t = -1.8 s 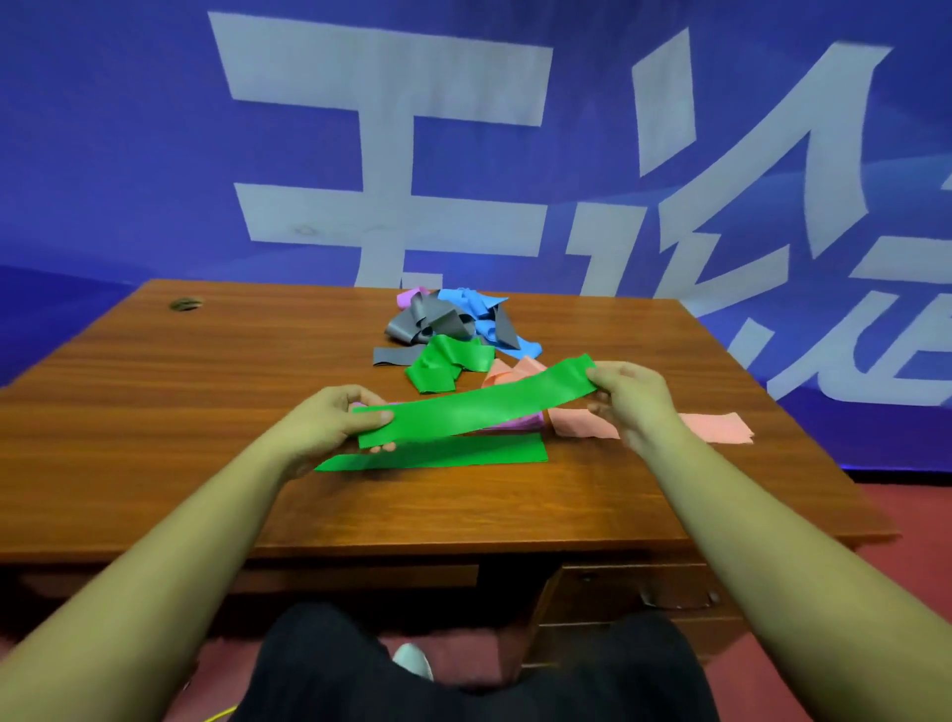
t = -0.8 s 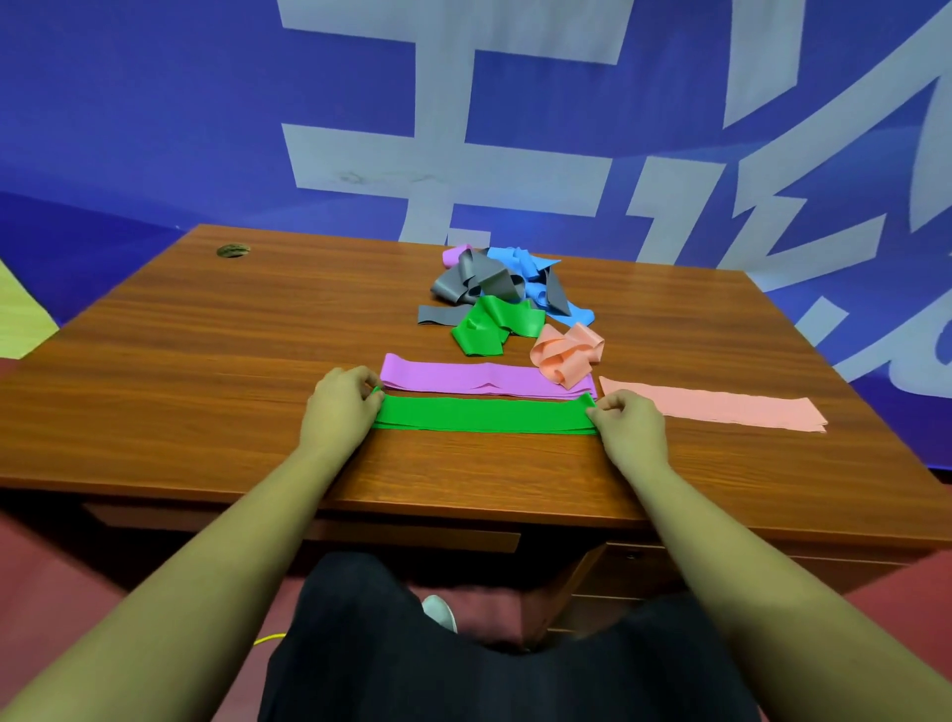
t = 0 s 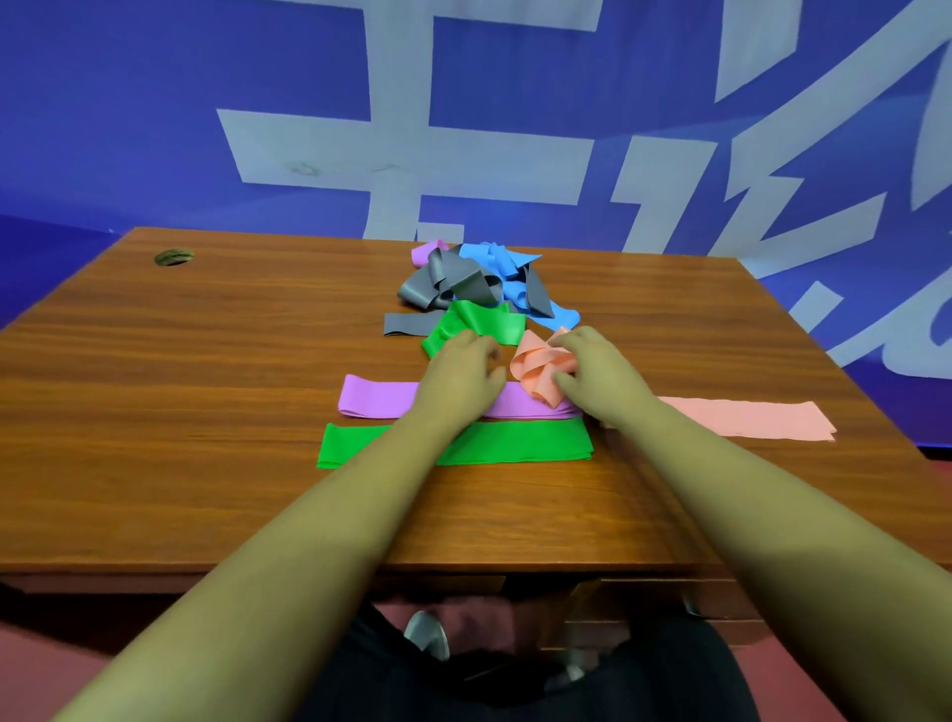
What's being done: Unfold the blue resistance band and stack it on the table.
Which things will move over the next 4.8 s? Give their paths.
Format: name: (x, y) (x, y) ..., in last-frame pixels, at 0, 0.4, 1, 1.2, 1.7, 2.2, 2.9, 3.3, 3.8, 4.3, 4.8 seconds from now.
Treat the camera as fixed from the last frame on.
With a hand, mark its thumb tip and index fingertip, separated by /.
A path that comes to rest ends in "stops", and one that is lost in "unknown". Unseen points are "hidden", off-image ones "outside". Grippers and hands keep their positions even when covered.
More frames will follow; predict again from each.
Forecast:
peach resistance band: (540, 368) (555, 354) (654, 307) (639, 317) (717, 329) (678, 330) (724, 361) (728, 343) (744, 380) (721, 416) (708, 416)
left hand: (499, 367)/(496, 356) (543, 346)/(545, 348) (618, 176)/(614, 186) (625, 184)/(609, 188) (686, 203)/(681, 198) (716, 206)/(707, 170) (740, 218)/(721, 234) (681, 391)/(674, 388) (629, 388)/(626, 379) (613, 382)/(622, 374) (610, 394)/(605, 386)
right hand: (563, 376)/(551, 346) (565, 338)/(559, 341) (672, 192)/(661, 192) (697, 200)/(683, 203) (729, 166)/(715, 170) (769, 163)/(754, 145) (751, 170)/(736, 185) (852, 213)/(845, 223) (884, 345)/(882, 350) (834, 394)/(832, 399) (812, 406)/(815, 409)

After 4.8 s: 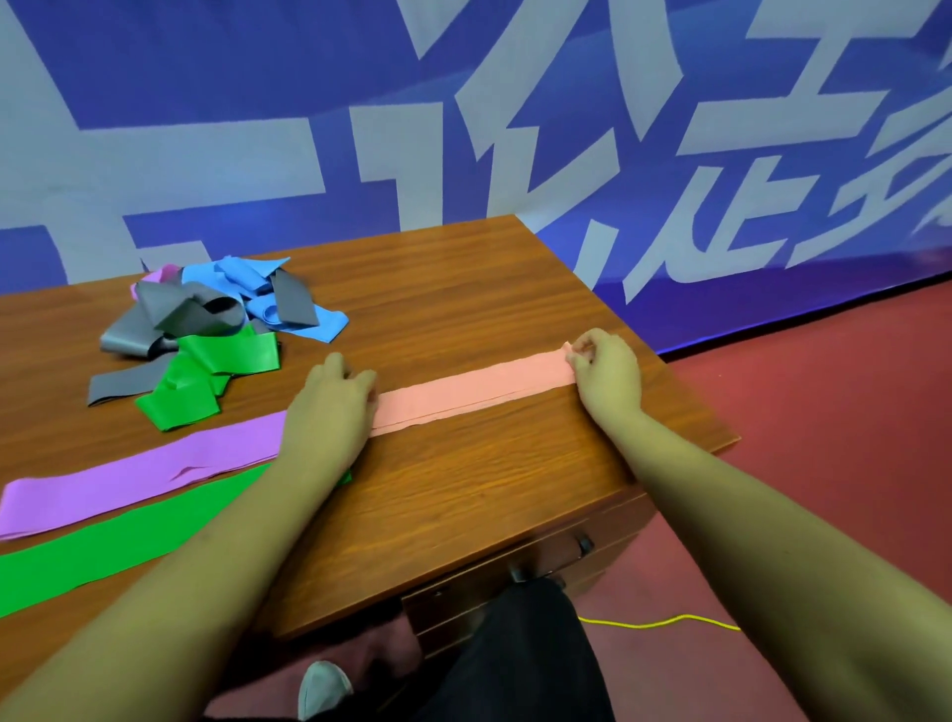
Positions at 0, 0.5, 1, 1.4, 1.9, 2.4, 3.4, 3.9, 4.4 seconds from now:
blue resistance band: (290, 317) (290, 317) (293, 317) (258, 276) (185, 265) (39, 291) (143, 413) (212, 508) (417, 499)
left hand: (370, 398)/(366, 390) (262, 377)/(259, 367) (255, 364)/(253, 339) (250, 365)/(252, 341) (185, 187)/(239, 193) (86, 209)/(80, 222) (144, 554)/(174, 541) (83, 553)/(69, 542) (296, 510)/(275, 494)
right hand: (570, 349)/(574, 351) (392, 348)/(399, 338) (321, 324)/(341, 311) (299, 257)/(294, 248) (192, 173)/(158, 146) (161, 195)/(185, 173) (330, 184)/(293, 140) (436, 387)/(424, 369) (567, 412)/(565, 392)

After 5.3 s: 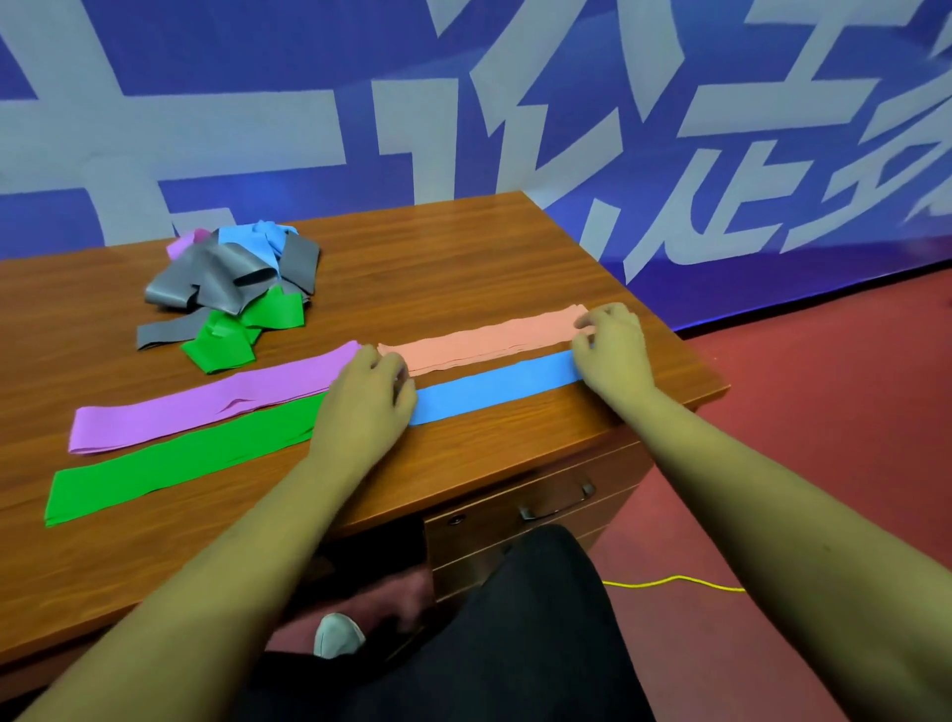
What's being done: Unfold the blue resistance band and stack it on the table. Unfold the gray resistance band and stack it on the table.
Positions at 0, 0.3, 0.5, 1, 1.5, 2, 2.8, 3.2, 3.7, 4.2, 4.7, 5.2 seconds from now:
blue resistance band: (495, 386) (465, 382) stops
green resistance band: (274, 310) (274, 310) (274, 310) (267, 308) (216, 213) (182, 249) (233, 357) (229, 416) (218, 445) (214, 446) (228, 442) (228, 442)
green resistance band: (222, 344) (222, 344) (222, 344) (222, 344) (222, 344) (222, 344) (222, 344) (222, 344) (222, 344) (222, 344) (222, 344) (204, 317)
left hand: (412, 379)/(406, 377) (329, 338)/(333, 340) (244, 337)/(240, 326) (246, 348)/(231, 328) (185, 205)/(180, 183) (206, 213)/(225, 212) (97, 441)/(133, 422) (72, 458)/(74, 447) (47, 491)/(45, 471) (53, 470)/(52, 467) (190, 367)/(186, 348) (181, 307)/(184, 307)
right hand: (585, 337)/(579, 329) (443, 319)/(444, 308) (366, 312)/(370, 302) (297, 306)/(296, 309) (219, 159)/(212, 152) (288, 135)/(279, 121) (367, 272)/(377, 272) (365, 344)/(373, 342) (349, 381)/(359, 377) (348, 376)/(349, 372) (264, 342)/(277, 339) (223, 300)/(219, 304)

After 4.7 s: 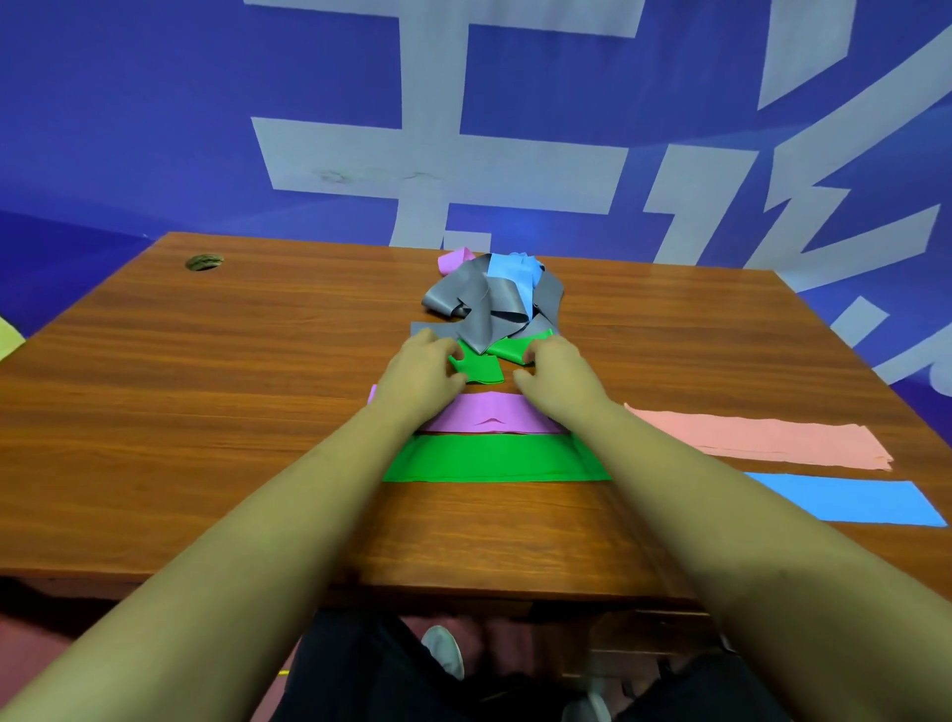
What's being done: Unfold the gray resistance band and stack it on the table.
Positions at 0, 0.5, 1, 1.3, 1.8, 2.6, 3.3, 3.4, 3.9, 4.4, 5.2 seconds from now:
green resistance band: (491, 357) (486, 337) (495, 287) (478, 309) (507, 357) (536, 383) (481, 438) (484, 443) (482, 449) (470, 463) (482, 445)
left hand: (460, 376)/(456, 357) (473, 323)/(473, 323) (498, 211)/(496, 197) (506, 193)/(508, 206) (531, 238)/(545, 291) (514, 426)/(514, 434) (386, 469)/(375, 465) (354, 467)/(362, 456) (335, 433)/(346, 412) (349, 437)/(348, 424) (347, 436)/(345, 424)
right hand: (525, 371)/(532, 371) (506, 326)/(503, 329) (560, 207)/(557, 192) (586, 186)/(577, 189) (588, 224)/(582, 236) (676, 230)/(657, 214) (615, 378)/(630, 381) (618, 390)/(630, 396) (613, 433)/(615, 428) (588, 455)/(608, 467) (618, 414)/(612, 418)

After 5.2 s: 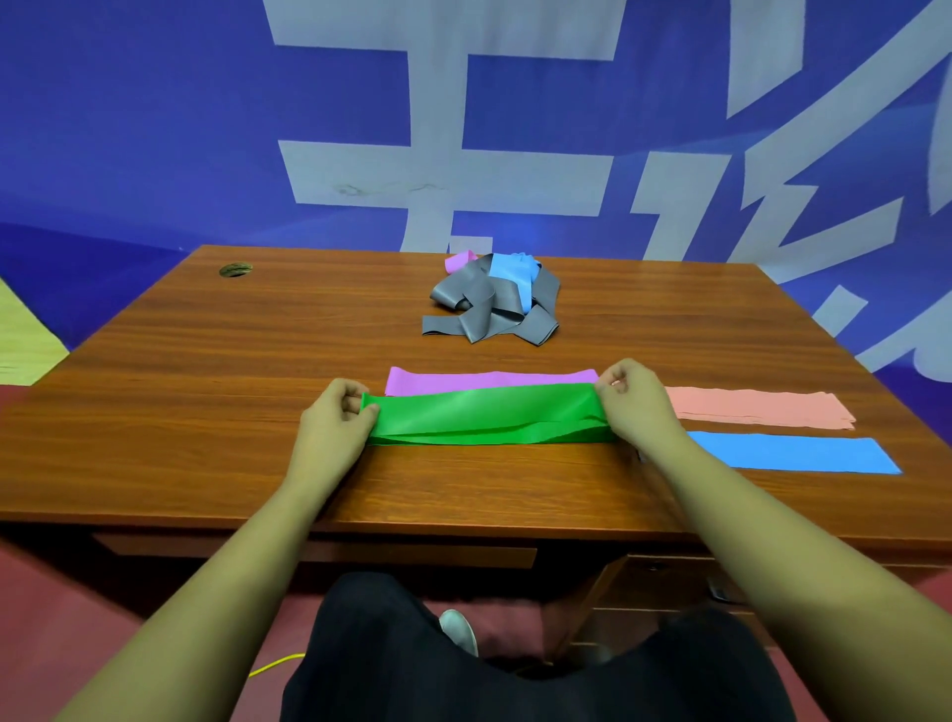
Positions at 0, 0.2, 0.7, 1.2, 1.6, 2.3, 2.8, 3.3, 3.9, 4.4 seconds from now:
gray resistance band: (474, 298) (474, 298) (474, 298) (474, 298) (481, 300) (495, 255) (523, 216) (527, 263) (568, 299) (571, 316)
left hand: (372, 406)/(370, 395) (373, 402)/(366, 391) (373, 410)/(370, 390) (445, 321)/(443, 321) (469, 324)/(460, 319) (490, 203)/(486, 204) (525, 215)/(502, 198) (539, 242)/(528, 226) (537, 291)/(530, 280) (574, 195)/(587, 204)
right hand: (605, 383)/(600, 386) (589, 391)/(597, 387) (598, 403)/(601, 390) (523, 332)/(522, 323) (498, 325)/(499, 317) (499, 217)/(495, 223) (554, 123)/(541, 143) (599, 155)/(585, 154) (609, 169)/(596, 161) (615, 173)/(611, 186)

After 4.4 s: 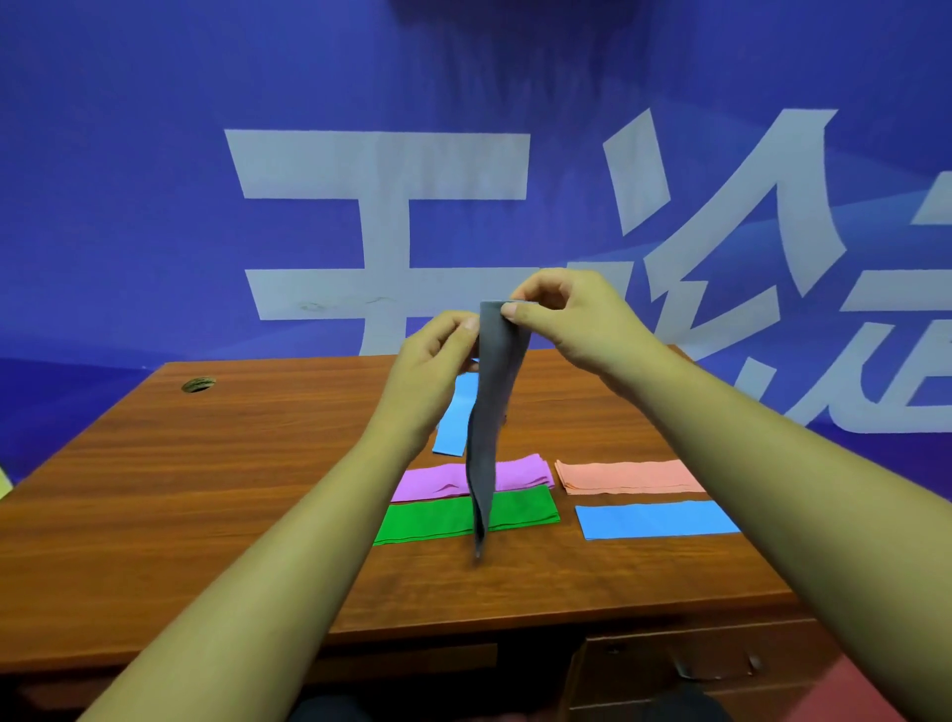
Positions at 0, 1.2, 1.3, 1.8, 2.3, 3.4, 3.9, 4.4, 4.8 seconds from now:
gray resistance band: (488, 417) (463, 564) (462, 570) (448, 569) (455, 574) stops
blue resistance band: (457, 414) (457, 414) (457, 414) (457, 414) (457, 414) (462, 340) (474, 395) (541, 401) (590, 440)
left hand: (480, 323)/(493, 327) (363, 566)/(362, 552) (350, 574)/(344, 557) (332, 554)/(323, 545) (396, 446)/(398, 444) (458, 312)/(463, 312) (496, 311)/(507, 309) (538, 425)/(528, 424) (528, 493)/(527, 488)
right hand: (508, 306)/(509, 314) (580, 545)/(584, 551) (577, 552)/(579, 561) (562, 542)/(569, 525) (488, 445)/(494, 440) (480, 312)/(481, 317) (512, 289)/(511, 288) (594, 293)/(595, 294) (670, 360)/(674, 360)

